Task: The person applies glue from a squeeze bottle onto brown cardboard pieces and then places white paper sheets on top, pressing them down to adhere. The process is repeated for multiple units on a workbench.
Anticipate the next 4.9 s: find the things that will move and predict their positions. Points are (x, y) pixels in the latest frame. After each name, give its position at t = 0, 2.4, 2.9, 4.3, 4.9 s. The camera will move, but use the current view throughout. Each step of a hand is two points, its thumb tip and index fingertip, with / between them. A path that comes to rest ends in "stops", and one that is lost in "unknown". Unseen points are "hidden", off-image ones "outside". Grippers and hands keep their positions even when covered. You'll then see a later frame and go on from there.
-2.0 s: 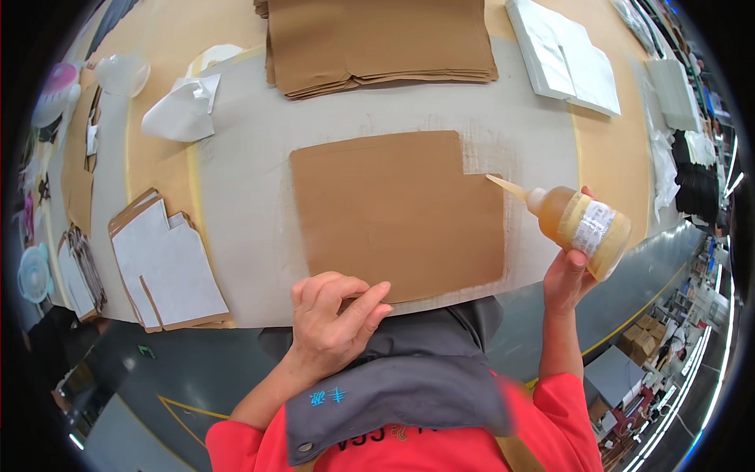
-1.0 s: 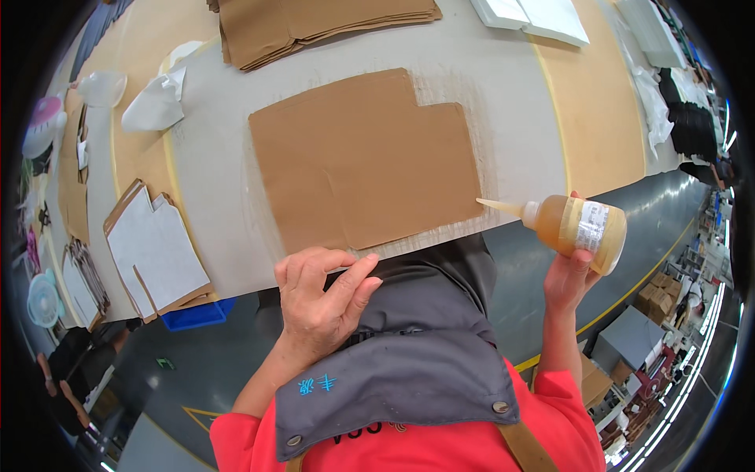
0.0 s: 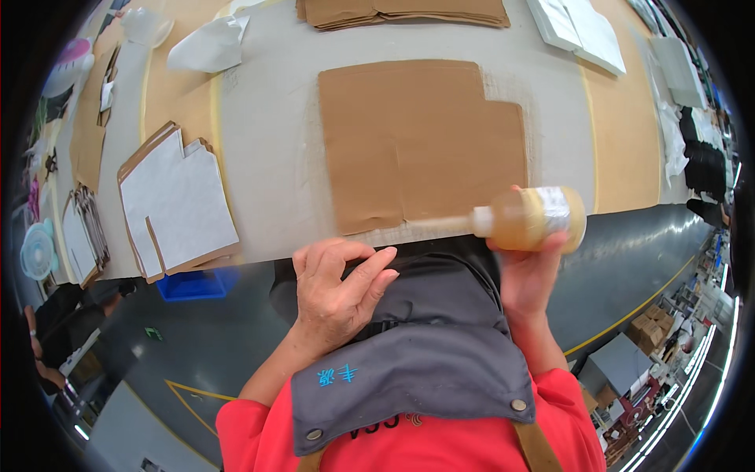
glue squeeze bottle: (528, 219) (499, 160) (476, 205) (434, 147) (506, 190)
left hand: (389, 272)/(388, 253) (387, 271)/(379, 250) (381, 281)/(372, 263) (378, 275)/(367, 254) (381, 282)/(374, 263)
right hand: (576, 233)/(543, 187) (536, 192)/(533, 123) (502, 239)/(511, 156) (489, 161)/(479, 100) (555, 216)/(522, 149)

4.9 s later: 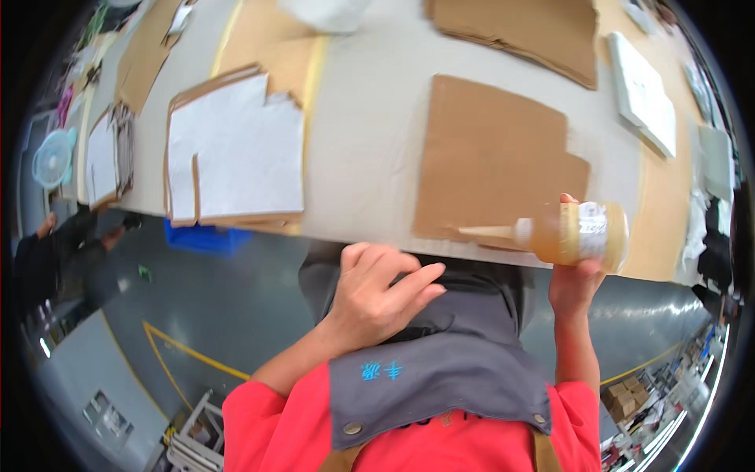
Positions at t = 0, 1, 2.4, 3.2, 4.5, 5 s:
glue squeeze bottle: (572, 232) hidden hidden (664, 228) stops
white slotted paper sheet: (645, 94) (651, 86) (651, 83) hidden (514, 203) (516, 171)
left hand: (433, 288)/(434, 269) (573, 62)/(592, 68) (606, 57)/(620, 67) (611, 53)/(628, 66) (439, 206)/(445, 184) (456, 171)/(454, 151)
right hand: (602, 263)/(581, 198) (613, 64)/(615, 72) (640, 72)/(634, 73) unknown

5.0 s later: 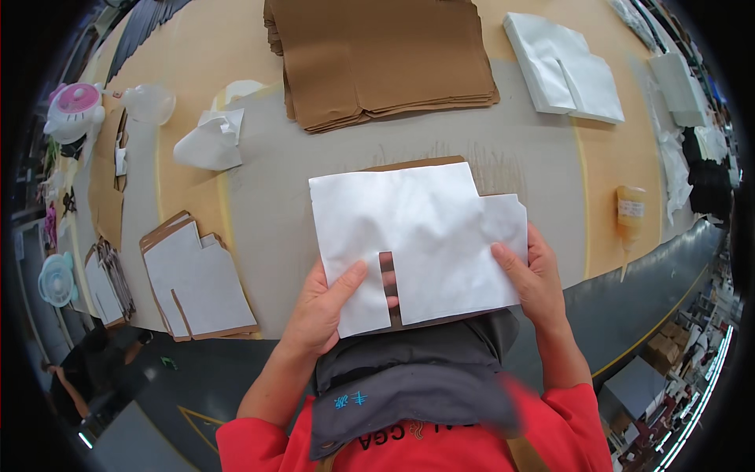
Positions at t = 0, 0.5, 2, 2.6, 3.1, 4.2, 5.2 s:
white slotted paper sheet: (415, 248) (415, 244) (414, 243) (410, 244) (408, 243) (416, 233) (408, 243)
left hand: (361, 264)/(363, 238) (362, 257)/(368, 236) (365, 266)/(352, 224) (362, 276)/(347, 231) (363, 277)/(348, 230) (472, 252)/(494, 230) (497, 286)/(528, 241)
right hand: (496, 245)/(494, 223) (493, 243)/(491, 223) (502, 241)/(500, 216) (499, 241)/(498, 217) (500, 240)/(501, 214) (505, 255)/(522, 220) (518, 303)/(519, 281)

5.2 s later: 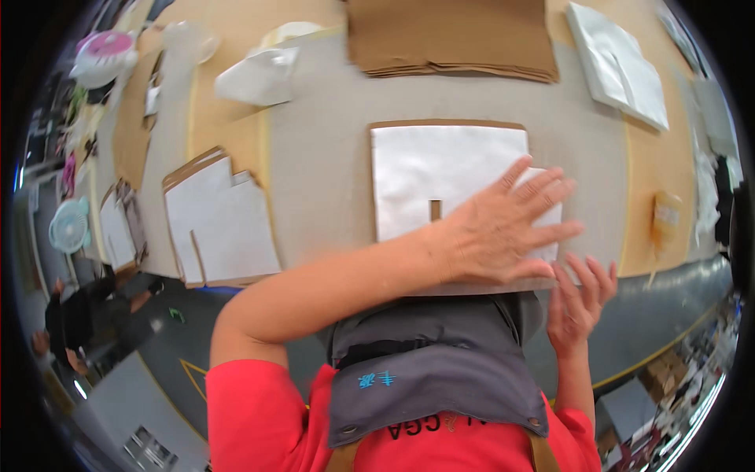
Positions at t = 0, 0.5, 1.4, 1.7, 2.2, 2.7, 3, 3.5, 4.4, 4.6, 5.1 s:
brown notched cardboard piece: (458, 201) (458, 201) (458, 201) (458, 201) (458, 201) (458, 201) (458, 201) (477, 197) (461, 202) (461, 202) (467, 200)
white slotted paper sheet: (458, 201) (458, 201) (458, 201) (458, 201) (454, 198) (446, 197) (446, 198) (532, 341) (672, 224) (618, 204) (602, 200)
white slotted paper sheet: hidden hidden hidden hidden hidden hidden hidden (483, 196) (463, 201) stops
left hand: (541, 263)/(577, 221) (446, 202)/(449, 145) (450, 257)/(444, 179) (363, 176)/(324, 127) (363, 167)/(374, 130) (371, 154)/(401, 138) (377, 159)/(402, 155) (365, 144)/(406, 135) (350, 164)/(396, 162) (366, 198)/(407, 196) (462, 266)/(488, 256)
right hand: (555, 286)/(559, 263) (453, 193)/(473, 133) (484, 239)/(516, 173) (435, 144)/(433, 127) (438, 142)/(431, 139) (447, 162)/(437, 153) (451, 156)/(449, 132) (563, 416)/(573, 414) (710, 196)/(709, 178) (662, 162)/(656, 148) (512, 150)/(511, 115)

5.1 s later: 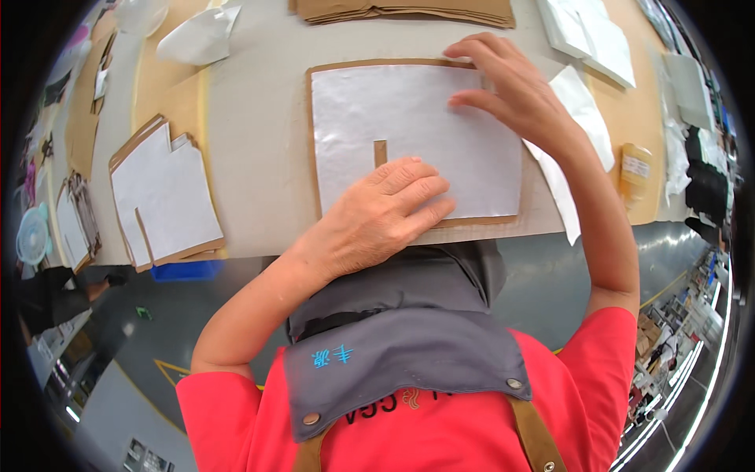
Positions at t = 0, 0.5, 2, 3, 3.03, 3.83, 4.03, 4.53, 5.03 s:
glue squeeze bottle: (635, 172) (635, 172) (635, 172) (635, 172) (635, 172) (635, 172) (635, 172) (627, 170) (663, 187)
brown notched cardboard piece: (413, 142) (390, 152) (150, 197) stops
white slotted paper sheet: (415, 142) (392, 150) (150, 198) stops
brown notched cardboard piece: (403, 6) (403, 6) (403, 6) outside outside (397, 147) stops
left hand: (413, 215)/(440, 202) (330, 161)/(290, 107) (146, 163)/(140, 139) outside outside (315, 147)/(316, 116) (341, 139)/(344, 99) (482, 176)/(507, 130) (395, 166)/(391, 95)
right hand: (461, 91)/(460, 56) (498, 112)/(505, 95) (336, 22)/(335, 6) outside outside (477, 117)/(486, 107) (524, 107)/(543, 86) (633, 161)/(631, 157) (682, 204)/(665, 165)

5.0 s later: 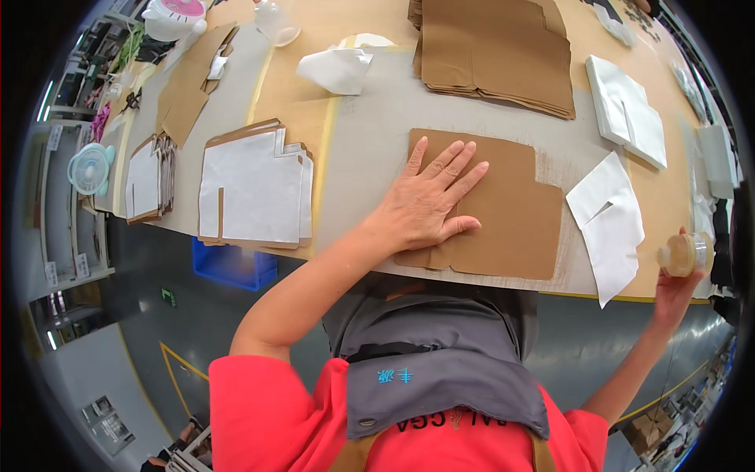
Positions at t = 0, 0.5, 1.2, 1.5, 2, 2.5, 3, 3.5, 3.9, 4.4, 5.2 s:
glue squeeze bottle: (684, 254) (558, 179) (488, 176) (499, 186) (548, 206) (593, 211) (604, 223) (618, 245) (621, 262) (615, 302) (596, 314)
left hand: (474, 220)/(481, 162) (424, 222)/(423, 194) (424, 225)/(425, 197) (423, 224)/(425, 197) (415, 232)/(419, 209) (408, 232)/(414, 209) (406, 231)/(413, 208) (401, 228)/(410, 208) (400, 223)/(409, 205) stops
right hand: (699, 267)/(688, 235) (554, 223)/(601, 160) (461, 239)/(519, 156) (473, 248)/(532, 166) (512, 261)/(577, 193) (565, 242)/(629, 206) (594, 246)/(638, 216) (606, 266)/(649, 240) (616, 281)/(651, 257) (609, 322)/(645, 294) (607, 332)/(607, 304)

